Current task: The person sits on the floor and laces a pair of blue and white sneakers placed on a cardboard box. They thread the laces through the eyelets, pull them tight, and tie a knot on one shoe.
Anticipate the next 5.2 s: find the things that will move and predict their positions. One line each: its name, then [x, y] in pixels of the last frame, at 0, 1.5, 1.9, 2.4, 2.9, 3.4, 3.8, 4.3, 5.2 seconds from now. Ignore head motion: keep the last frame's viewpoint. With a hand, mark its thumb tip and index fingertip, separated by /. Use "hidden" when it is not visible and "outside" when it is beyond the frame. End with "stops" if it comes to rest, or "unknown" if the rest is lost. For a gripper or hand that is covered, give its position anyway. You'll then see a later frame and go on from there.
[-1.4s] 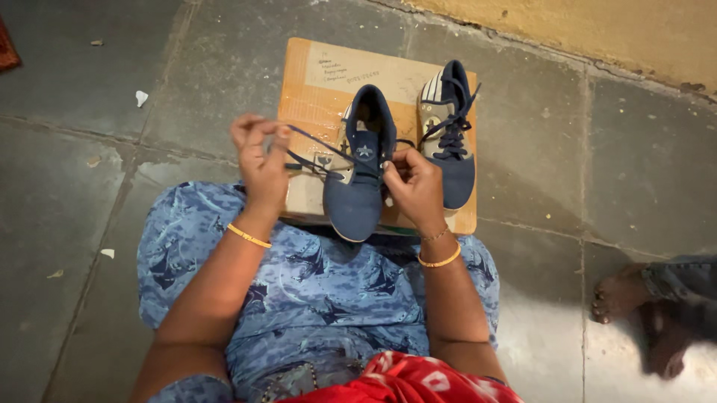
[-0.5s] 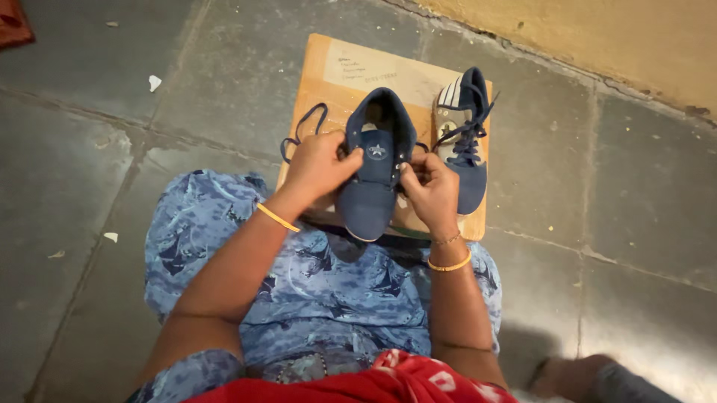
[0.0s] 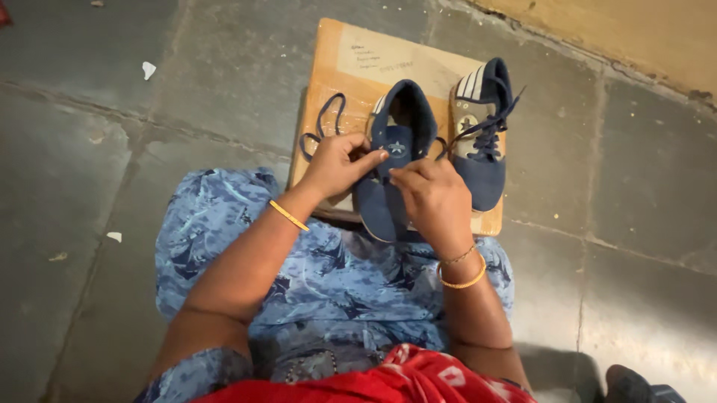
navy blue shoelace: [325, 121] [419, 178] [414, 173] [412, 181] [424, 179] [434, 178] [468, 183] [440, 159] [431, 166]
left hand: [385, 155]/[371, 159] [386, 162]/[366, 169] stops
right hand: [395, 183]/[395, 176] [434, 171]/[434, 169] [429, 176]/[428, 169] [418, 176]/[415, 171] [443, 172]/[446, 161] [484, 168]/[483, 167] [562, 182]/[554, 177] [420, 191]/[420, 177] [426, 178]/[423, 173]

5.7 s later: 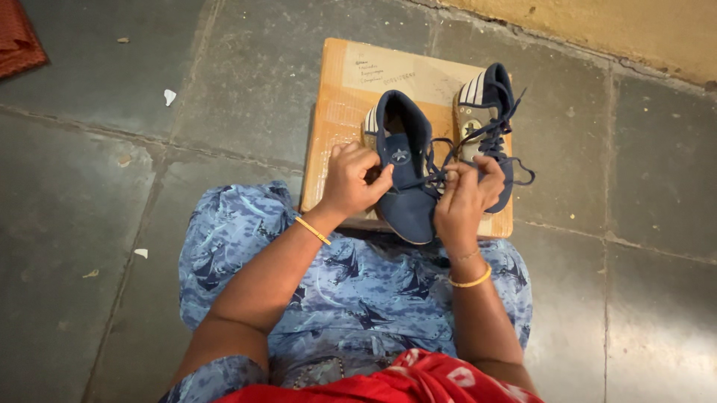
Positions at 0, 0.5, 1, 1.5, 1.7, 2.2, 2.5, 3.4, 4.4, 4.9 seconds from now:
blue and white sneaker: [401, 167] [399, 164] [403, 164] [387, 161] stops
navy blue shoelace: [440, 170] [442, 143] [436, 167] [442, 178] [436, 174] [436, 171] [439, 188] [423, 173] [428, 183] [453, 168]
left hand: [392, 168]/[374, 175] [392, 167]/[377, 171] [391, 164]/[375, 170] [379, 155]/[365, 161] [395, 178]/[391, 147] [404, 203]/[416, 164] stops
right hand: [452, 171]/[452, 167] [409, 183]/[402, 182] [420, 175]/[419, 172] [509, 171]/[512, 166] [444, 188]/[449, 177] [429, 199]/[430, 198] [498, 228]/[495, 229] [415, 189]/[418, 186] [450, 187]/[461, 169] [516, 159]/[500, 161]

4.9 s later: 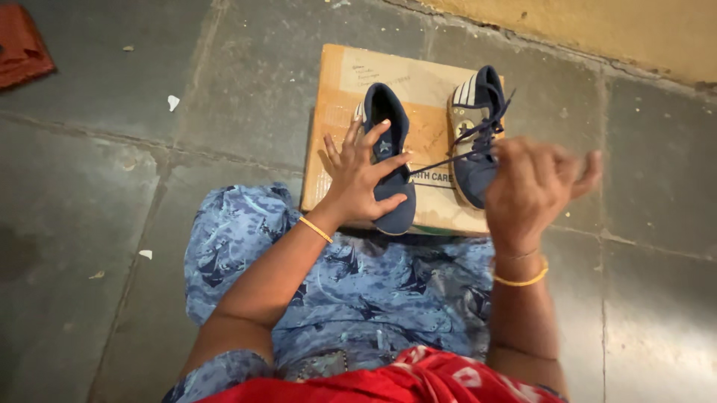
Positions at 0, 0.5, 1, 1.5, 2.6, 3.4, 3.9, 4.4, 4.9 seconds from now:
navy blue shoelace: [448, 162] [559, 180] [422, 180] [405, 169] [418, 177] [410, 178] [441, 190] [442, 189] [434, 171]
left hand: [401, 200]/[410, 161] [402, 202]/[409, 163] [405, 196]/[403, 161] [398, 179]/[399, 172] [399, 184]/[397, 177] [399, 185]/[397, 180] [398, 182]/[397, 180] [397, 175]/[398, 174] [383, 182]/[378, 188]
right hand: [510, 152]/[494, 155] [666, 50]/[662, 52] [444, 174]/[435, 165] [415, 181]/[408, 165] [429, 179]/[428, 176] [420, 180]/[415, 177] [406, 237]/[399, 212] [398, 235]/[392, 213] [402, 226]/[392, 209]

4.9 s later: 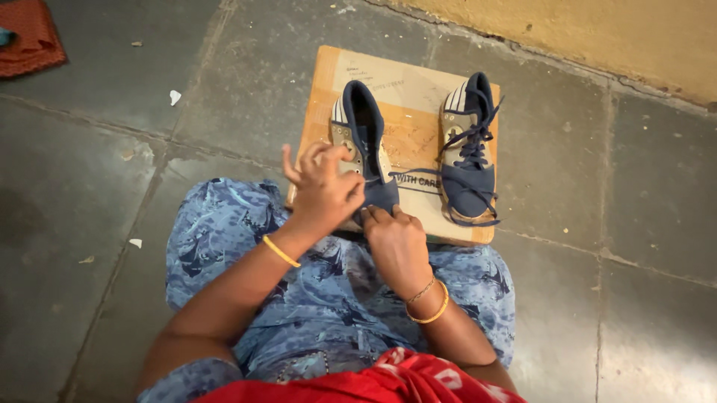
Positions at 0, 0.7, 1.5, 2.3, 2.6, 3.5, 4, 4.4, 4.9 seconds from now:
navy blue shoelace: [414, 176] [283, 150] [313, 195] [435, 207] [401, 188] [443, 221] [439, 211] [436, 205] [244, 176]
left hand: [360, 184]/[354, 190] [89, 154]/[88, 138] [246, 240]/[242, 236] [344, 174]/[343, 164] [350, 185]/[349, 164] [347, 186]/[342, 167] [347, 186]/[344, 171] [331, 170]/[332, 163] outside
right hand: [376, 229]/[368, 211] [365, 234]/[364, 211] [347, 252]/[359, 205] [537, 158]/[544, 144] [411, 170]/[408, 162] [373, 183]/[372, 177] [367, 185]/[369, 178] [370, 178]/[365, 165] [372, 166]/[364, 160]

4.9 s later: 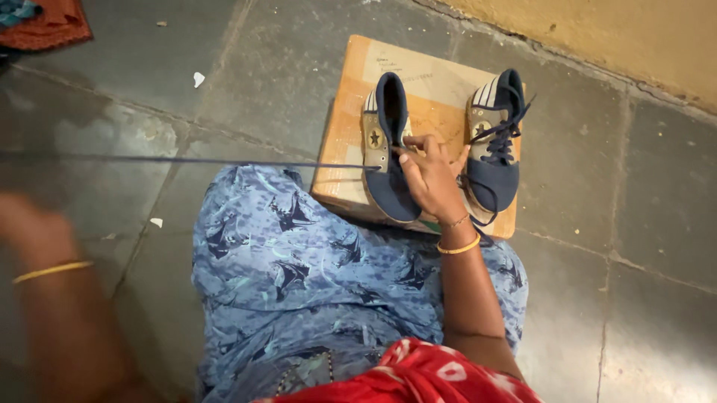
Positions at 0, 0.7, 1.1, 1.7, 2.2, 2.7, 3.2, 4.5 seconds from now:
navy blue shoelace: [269, 163] [302, 181] [454, 194] [514, 181] [446, 188] [327, 177] stops
left hand: [23, 161]/[16, 164] [123, 134]/[112, 115] [392, 163]/[399, 137] [373, 164]/[377, 157] [411, 163]/[408, 152] [412, 161]/[413, 151] [417, 160]/[415, 153] [418, 163]/[416, 159]
right hand: [404, 161]/[396, 154] [455, 153]/[451, 144] [485, 167]/[487, 155] [649, 225]/[671, 208] [470, 168]/[477, 155] [425, 161]/[428, 159] [427, 165]/[425, 166] [428, 170]/[425, 158]

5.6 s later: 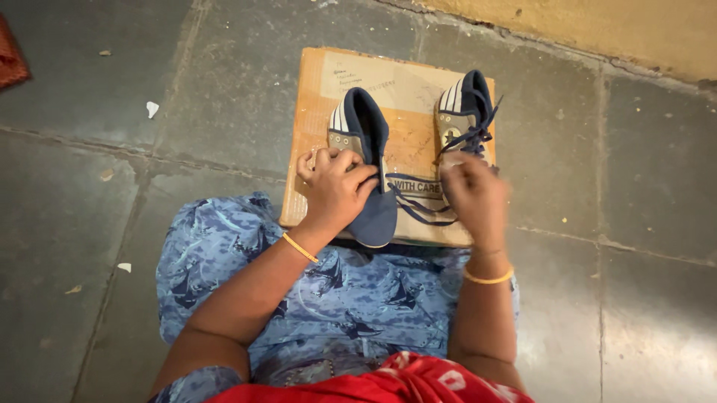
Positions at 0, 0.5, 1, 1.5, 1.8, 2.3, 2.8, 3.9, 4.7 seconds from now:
navy blue shoelace: [417, 204] [428, 180] [422, 193] [411, 191] [453, 186] [486, 196] [433, 186] [403, 172] [371, 184]
left hand: [375, 180]/[374, 171] [377, 181]/[376, 170] [367, 183]/[375, 169] [361, 169]/[363, 146] [345, 167]/[356, 146] [365, 167]/[351, 150] [354, 163]/[337, 162] [350, 157]/[353, 168] [356, 167]/[353, 163]
right hand: [455, 169]/[459, 158] [503, 150]/[501, 142] [510, 154]/[520, 134] [421, 210]/[429, 206] [562, 205]/[571, 205] [675, 223]/[667, 207] [545, 169]/[552, 160] [385, 179]/[386, 171] [387, 190]/[386, 171]

